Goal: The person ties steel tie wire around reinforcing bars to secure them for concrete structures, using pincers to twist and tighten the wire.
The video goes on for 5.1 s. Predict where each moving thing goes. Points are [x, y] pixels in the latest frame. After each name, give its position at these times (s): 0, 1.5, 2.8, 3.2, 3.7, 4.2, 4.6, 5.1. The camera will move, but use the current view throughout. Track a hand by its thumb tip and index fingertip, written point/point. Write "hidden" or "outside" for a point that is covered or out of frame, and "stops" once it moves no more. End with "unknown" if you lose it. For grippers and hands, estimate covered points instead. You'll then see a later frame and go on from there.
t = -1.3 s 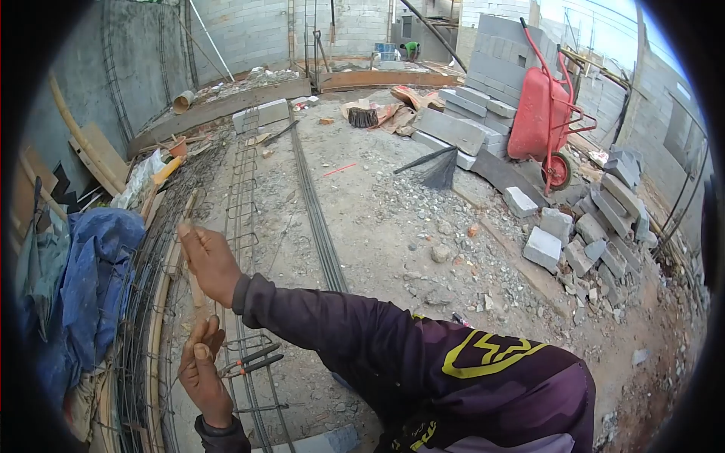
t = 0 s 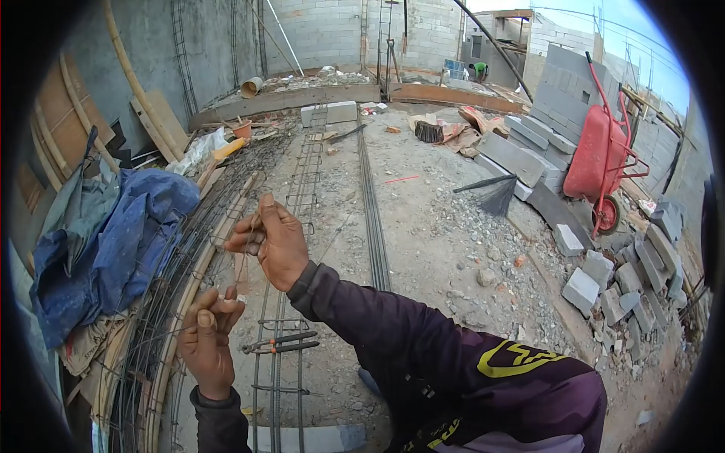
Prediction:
thin steel tie wire: [238, 277] [188, 284] [211, 356] [202, 349] [202, 341] [225, 352] [219, 347] [203, 384]
left hand: [202, 314]/[211, 288] [123, 302]/[136, 277] [125, 331]/[133, 294] [123, 313]/[134, 278] [124, 309]/[125, 277] [145, 316]/[148, 282] [139, 318]/[131, 294] [129, 340]/[151, 318]
right hand: [271, 191]/[255, 216] [221, 262]/[228, 284] [194, 320]/[206, 325] [199, 358]/[221, 365] [197, 355]/[224, 364] [228, 378]/[246, 375] [217, 368]/[252, 357] [208, 392]/[213, 389]

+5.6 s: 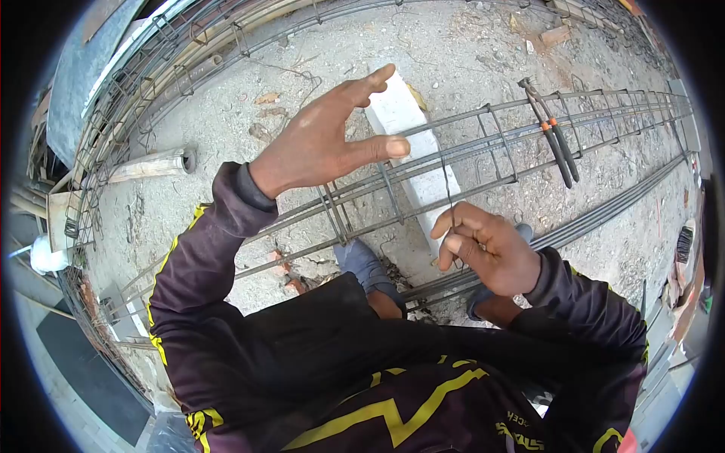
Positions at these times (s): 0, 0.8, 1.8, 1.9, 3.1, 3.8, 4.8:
thin steel tie wire: [452, 215] [410, 280] [399, 241] [398, 241] [399, 238] [409, 237] [405, 210]
left hand: [403, 155]/[390, 70] [317, 233]/[326, 155] [399, 236]/[383, 219] [399, 234]/[382, 219] [402, 227]/[389, 221] [406, 226]/[389, 221] [408, 225]/[398, 213]
right hand: [447, 242]/[437, 237] [416, 283]/[402, 269] [402, 243]/[393, 232] [401, 242]/[393, 230] [399, 230]/[393, 228] [427, 260]/[420, 236] [404, 200]/[409, 192]

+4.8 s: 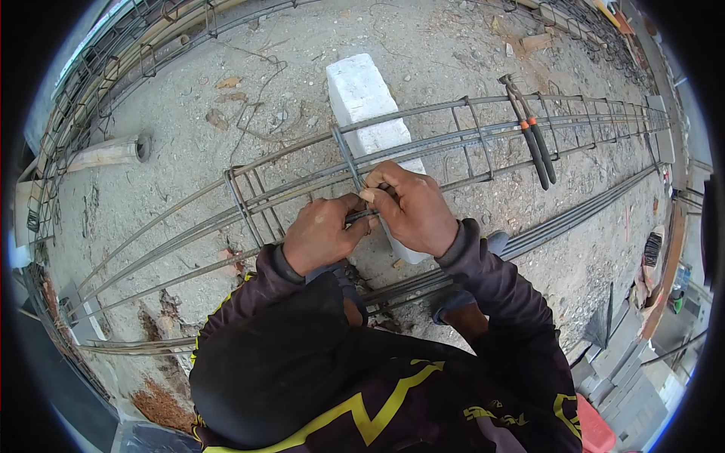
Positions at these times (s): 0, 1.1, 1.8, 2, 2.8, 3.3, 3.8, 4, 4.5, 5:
thin steel tie wire: [369, 206] [366, 224] [368, 221] [370, 217] [385, 234] [383, 216] [379, 224] [382, 240] stops
left hand: [371, 223]/[360, 210] [366, 221]/[357, 212] [370, 220]/[363, 216] [373, 223]/[364, 221] [382, 212]/[364, 221] [382, 217]/[363, 222] [379, 218]/[362, 224] [377, 220]/[361, 223] [376, 219]/[360, 207] [372, 214]/[367, 212]
right hand: [369, 193]/[375, 185] [387, 238]/[377, 224] [403, 247]/[382, 220] [401, 245]/[396, 235] [408, 237]/[393, 224] [400, 219]/[398, 203] [404, 198]/[385, 199] [399, 195]/[391, 201] [384, 196]/[385, 195] [392, 227]/[388, 215]

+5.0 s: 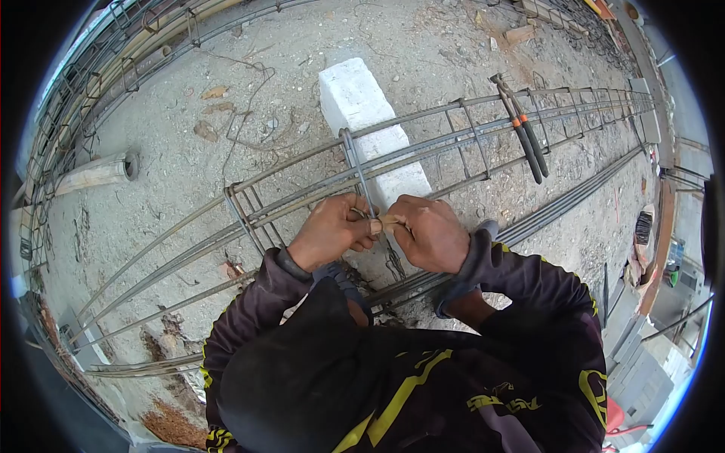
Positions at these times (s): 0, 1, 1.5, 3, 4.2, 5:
thin steel tie wire: [387, 240] [381, 240] [389, 226] [385, 240] [369, 246] [376, 260]
pincers with black and orange handles: [521, 126] [521, 126] [521, 126] [521, 126] [532, 106] [564, 65]
right hand: [398, 231]/[393, 220] [384, 249]/[391, 243] [406, 228]/[409, 219] [383, 255]/[396, 246] [529, 123]/[523, 114] [583, 74]/[552, 33]

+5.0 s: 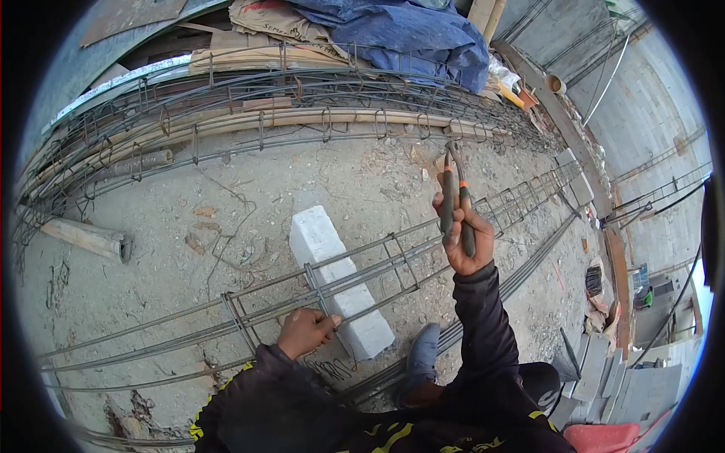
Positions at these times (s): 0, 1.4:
thin steel tie wire: [338, 353] [340, 337]
pincers with black and orange handles: [455, 195] [371, 341]
right hand: [463, 199]/[446, 174] [406, 374]/[388, 343]

